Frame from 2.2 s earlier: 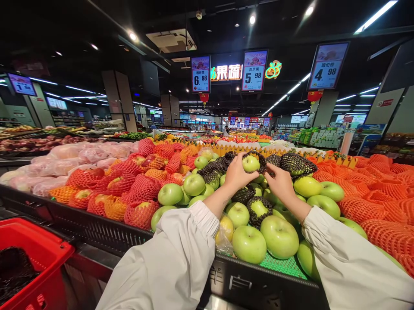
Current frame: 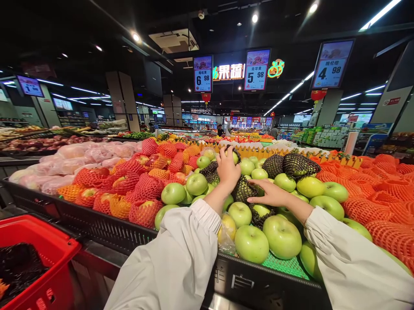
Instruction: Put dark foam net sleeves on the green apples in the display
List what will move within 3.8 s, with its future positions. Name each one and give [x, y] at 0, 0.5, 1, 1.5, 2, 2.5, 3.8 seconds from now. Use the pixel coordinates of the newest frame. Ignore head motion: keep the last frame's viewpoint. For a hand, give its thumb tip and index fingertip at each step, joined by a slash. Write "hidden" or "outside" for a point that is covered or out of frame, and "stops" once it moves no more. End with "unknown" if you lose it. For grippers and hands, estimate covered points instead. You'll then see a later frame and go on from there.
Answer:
green apple: [232, 158] [240, 170] [241, 171] [240, 172] hidden hidden hidden
dark foam net sleeve: [231, 155] [240, 170] [242, 171] [240, 170] hidden hidden hidden
dark foam net sleeve: [210, 171] [210, 171] [210, 171] [210, 174] [240, 147] [261, 166] [262, 166]
left hand: [235, 165]/[234, 148] [245, 179]/[237, 166] [248, 175]/[238, 166] [236, 166]/[218, 169] [246, 157]/[247, 154] [250, 172]/[253, 161] [248, 168]/[251, 165]
right hand: [247, 201]/[246, 181] [248, 207]/[246, 183] [247, 200]/[246, 177] [252, 178]/[252, 170] [255, 173]/[260, 159] [262, 168]/[264, 172] [258, 173]/[265, 176]

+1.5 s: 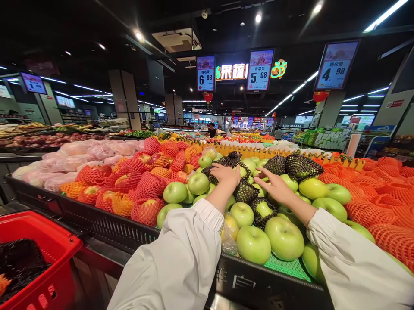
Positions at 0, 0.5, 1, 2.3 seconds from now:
dark foam net sleeve: [212, 173] [244, 147] [264, 166] [266, 166]
left hand: [238, 166]/[220, 168] [248, 157]/[250, 154] [252, 172]/[255, 161] [250, 168]/[253, 166]
right hand: [254, 178]/[254, 170] [257, 173]/[262, 160] [264, 168]/[266, 172] [260, 173]/[267, 176]

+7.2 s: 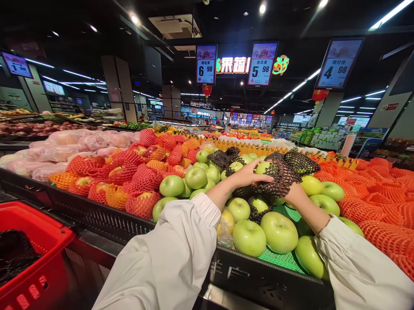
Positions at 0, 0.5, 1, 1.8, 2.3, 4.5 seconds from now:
dark foam net sleeve: [279, 177] [261, 160] [268, 168] [277, 167] [270, 172] [268, 175]
green apple: [264, 171] [255, 162] [265, 170] [276, 169] [270, 173] [268, 175]
left hand: [275, 180]/[269, 168] [250, 150]/[254, 158] [266, 159]/[262, 163] [271, 166]/[264, 166] [273, 180]/[276, 163] [270, 192]/[274, 164]
right hand: [262, 181]/[257, 167] [275, 167]/[272, 163] [259, 180]/[274, 149] [264, 174]/[277, 159] [264, 181]/[271, 163] [269, 167]/[269, 162]

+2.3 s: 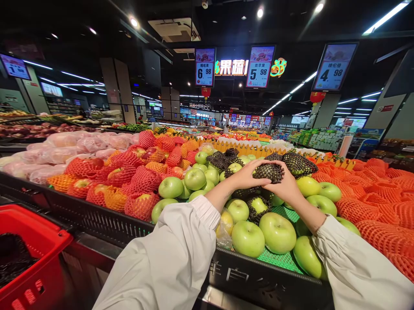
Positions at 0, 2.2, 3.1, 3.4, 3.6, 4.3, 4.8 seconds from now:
dark foam net sleeve: [268, 173] [267, 176] [289, 201] [283, 206] stops
green apple: [268, 174] [267, 177] [289, 202] [283, 207] stops
dark foam net sleeve: [219, 161] [219, 161] [219, 161] [219, 161] [219, 161] [219, 158] [228, 147]
left hand: [271, 181]/[274, 164] [268, 193]/[272, 165] [266, 185]/[264, 168] [256, 172]/[256, 164] [239, 163]/[239, 157] [228, 162]/[219, 166] [236, 153]/[232, 152]
right hand: [263, 182]/[270, 164] [268, 168]/[268, 163] [295, 213]/[279, 194] [293, 221]/[271, 201] [293, 222]/[270, 203] [295, 227]/[271, 203] [287, 213]/[266, 190]

